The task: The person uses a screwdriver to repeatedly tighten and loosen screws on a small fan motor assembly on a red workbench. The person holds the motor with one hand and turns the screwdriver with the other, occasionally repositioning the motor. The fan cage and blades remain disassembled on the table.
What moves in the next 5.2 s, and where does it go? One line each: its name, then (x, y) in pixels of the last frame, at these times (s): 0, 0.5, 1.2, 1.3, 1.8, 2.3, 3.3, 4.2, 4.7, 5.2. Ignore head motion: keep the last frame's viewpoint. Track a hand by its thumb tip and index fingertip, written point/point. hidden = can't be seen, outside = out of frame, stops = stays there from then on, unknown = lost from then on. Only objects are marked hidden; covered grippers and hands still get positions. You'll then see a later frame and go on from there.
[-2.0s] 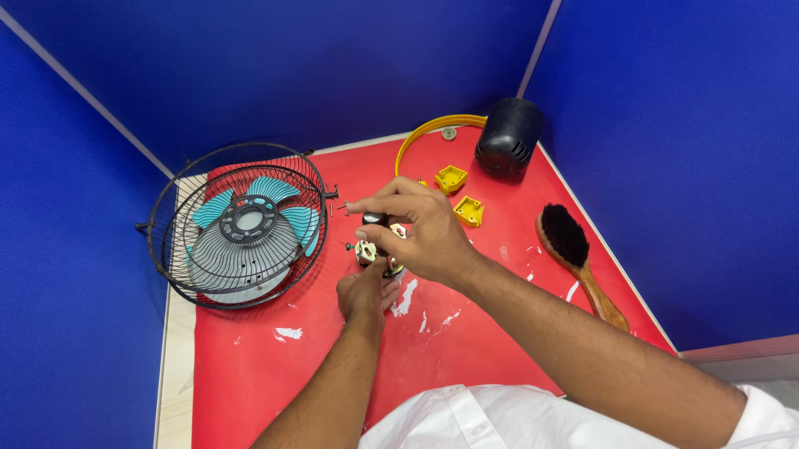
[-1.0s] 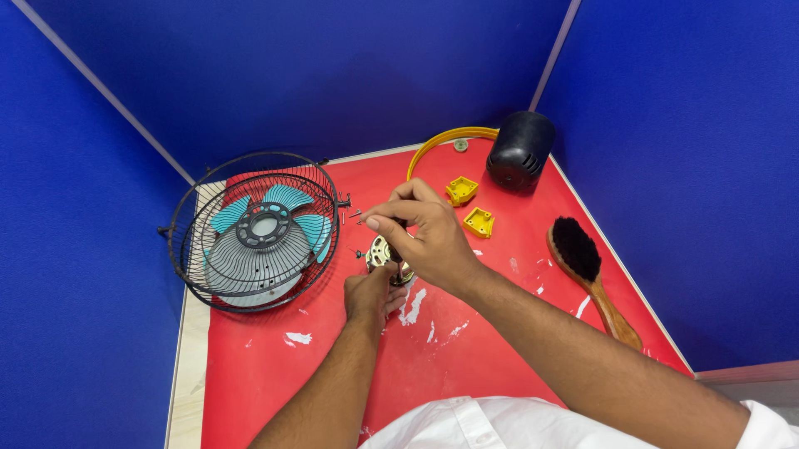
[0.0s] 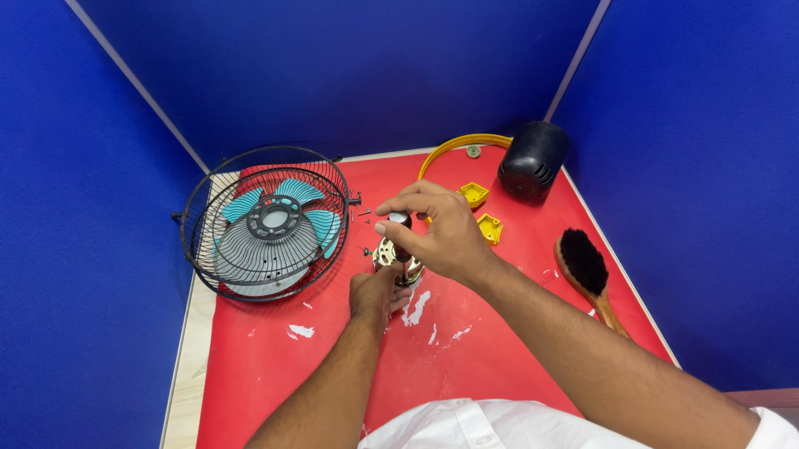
right hand: (380, 229)/(381, 212) (390, 232)/(386, 209) (381, 238)/(379, 221) (389, 240)/(377, 224) (385, 234)/(385, 219) (385, 234)/(390, 215) (391, 226)/(385, 207) (395, 240)/(381, 216) (392, 230)/(389, 207) (387, 228)/(388, 210)

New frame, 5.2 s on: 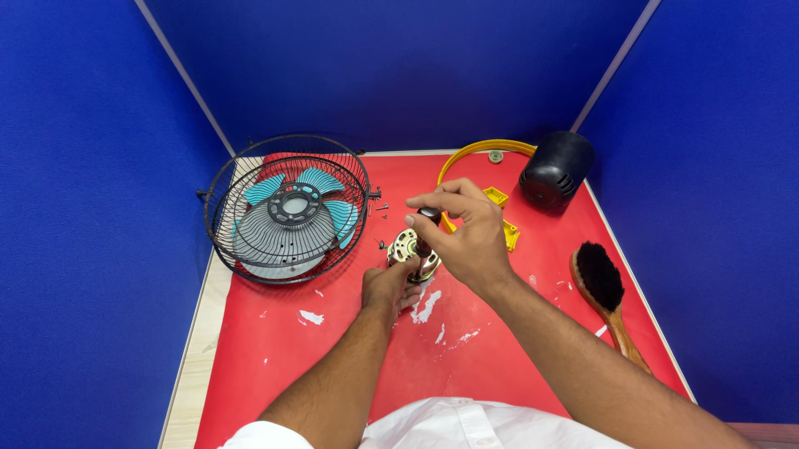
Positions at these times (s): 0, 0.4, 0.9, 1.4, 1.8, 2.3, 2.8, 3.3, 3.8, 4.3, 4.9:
right hand: (411, 221)/(414, 204) (416, 223)/(418, 206) (415, 229)/(416, 211) (419, 235)/(414, 221) (428, 242)/(416, 219) (417, 240)/(411, 219) (413, 232)/(412, 214) (416, 228)/(412, 212) (418, 222)/(417, 209) (422, 225)/(418, 209) (429, 225)/(423, 205)

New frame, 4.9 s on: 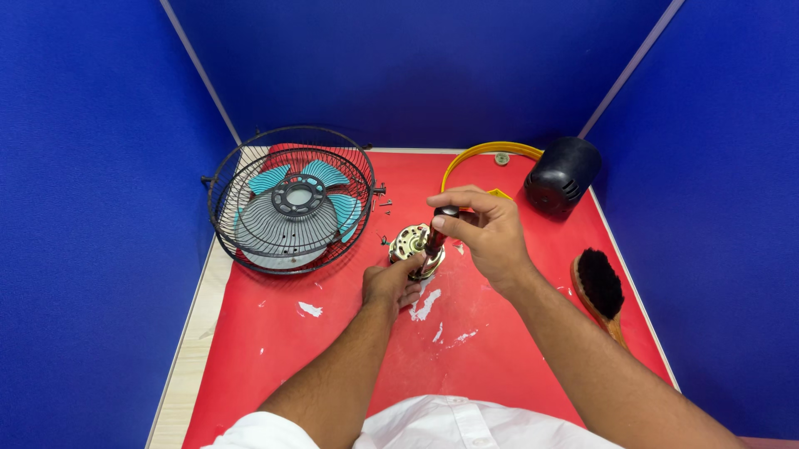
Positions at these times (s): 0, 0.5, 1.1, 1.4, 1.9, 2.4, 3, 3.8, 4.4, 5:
right hand: (437, 223)/(432, 202) (428, 226)/(423, 205) (427, 230)/(424, 209) (435, 224)/(420, 199) (440, 233)/(423, 215) (429, 231)/(425, 214) (426, 232)/(422, 219) (427, 223)/(421, 207) stops

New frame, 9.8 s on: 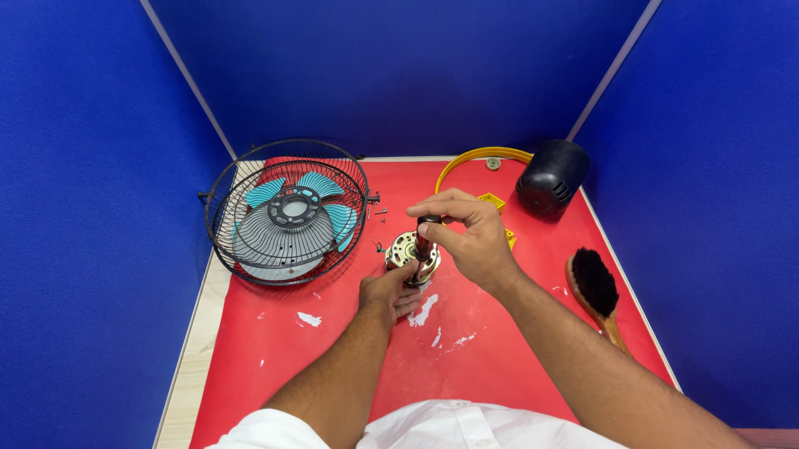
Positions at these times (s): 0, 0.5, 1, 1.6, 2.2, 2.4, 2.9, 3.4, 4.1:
dark-handled screwdriver: (423, 246) (424, 246) (426, 245) (426, 243) (423, 244) (425, 242) (420, 248) (418, 251) (448, 231)
right hand: (425, 232)/(413, 215) (415, 227)/(410, 209) (426, 228)/(418, 209) (429, 227)/(418, 203) (425, 228)/(419, 198) (432, 225)/(418, 201) (423, 229)/(414, 209) (412, 232)/(412, 216) (454, 205)/(458, 176)

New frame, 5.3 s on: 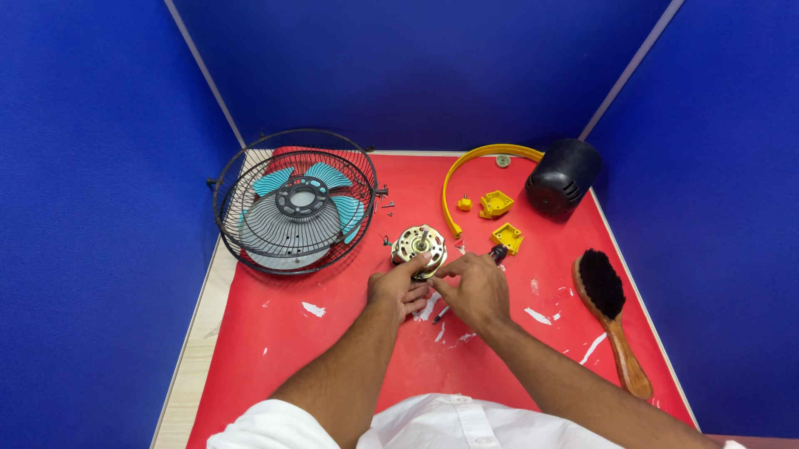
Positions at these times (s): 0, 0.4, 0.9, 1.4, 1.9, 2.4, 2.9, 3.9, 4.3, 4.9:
dark-handled screwdriver: (494, 257) (494, 257) (494, 257) (494, 257) (494, 257) (494, 257) (494, 257) (464, 267) (465, 264) (411, 218)
long motor screw: hidden hidden (438, 269) (428, 282) (429, 297) (432, 203) (397, 207) (401, 215) stops
left hand: (427, 255)/(420, 273) (427, 257)/(420, 274) (410, 287)/(400, 295) (419, 285)/(410, 283) (427, 283)/(424, 286) (413, 253)/(396, 260) (412, 270)/(397, 238) (415, 255)/(381, 269) (413, 250)/(417, 272) (413, 253)/(411, 279)
right hand: (436, 283)/(442, 276) (423, 280)/(429, 277) (442, 268)/(446, 271) (435, 283)/(436, 279) (433, 287)/(424, 282) (440, 200)/(435, 197) (406, 202)/(403, 200) (478, 257)/(508, 240) (482, 248)/(494, 221) (441, 211)/(459, 162)

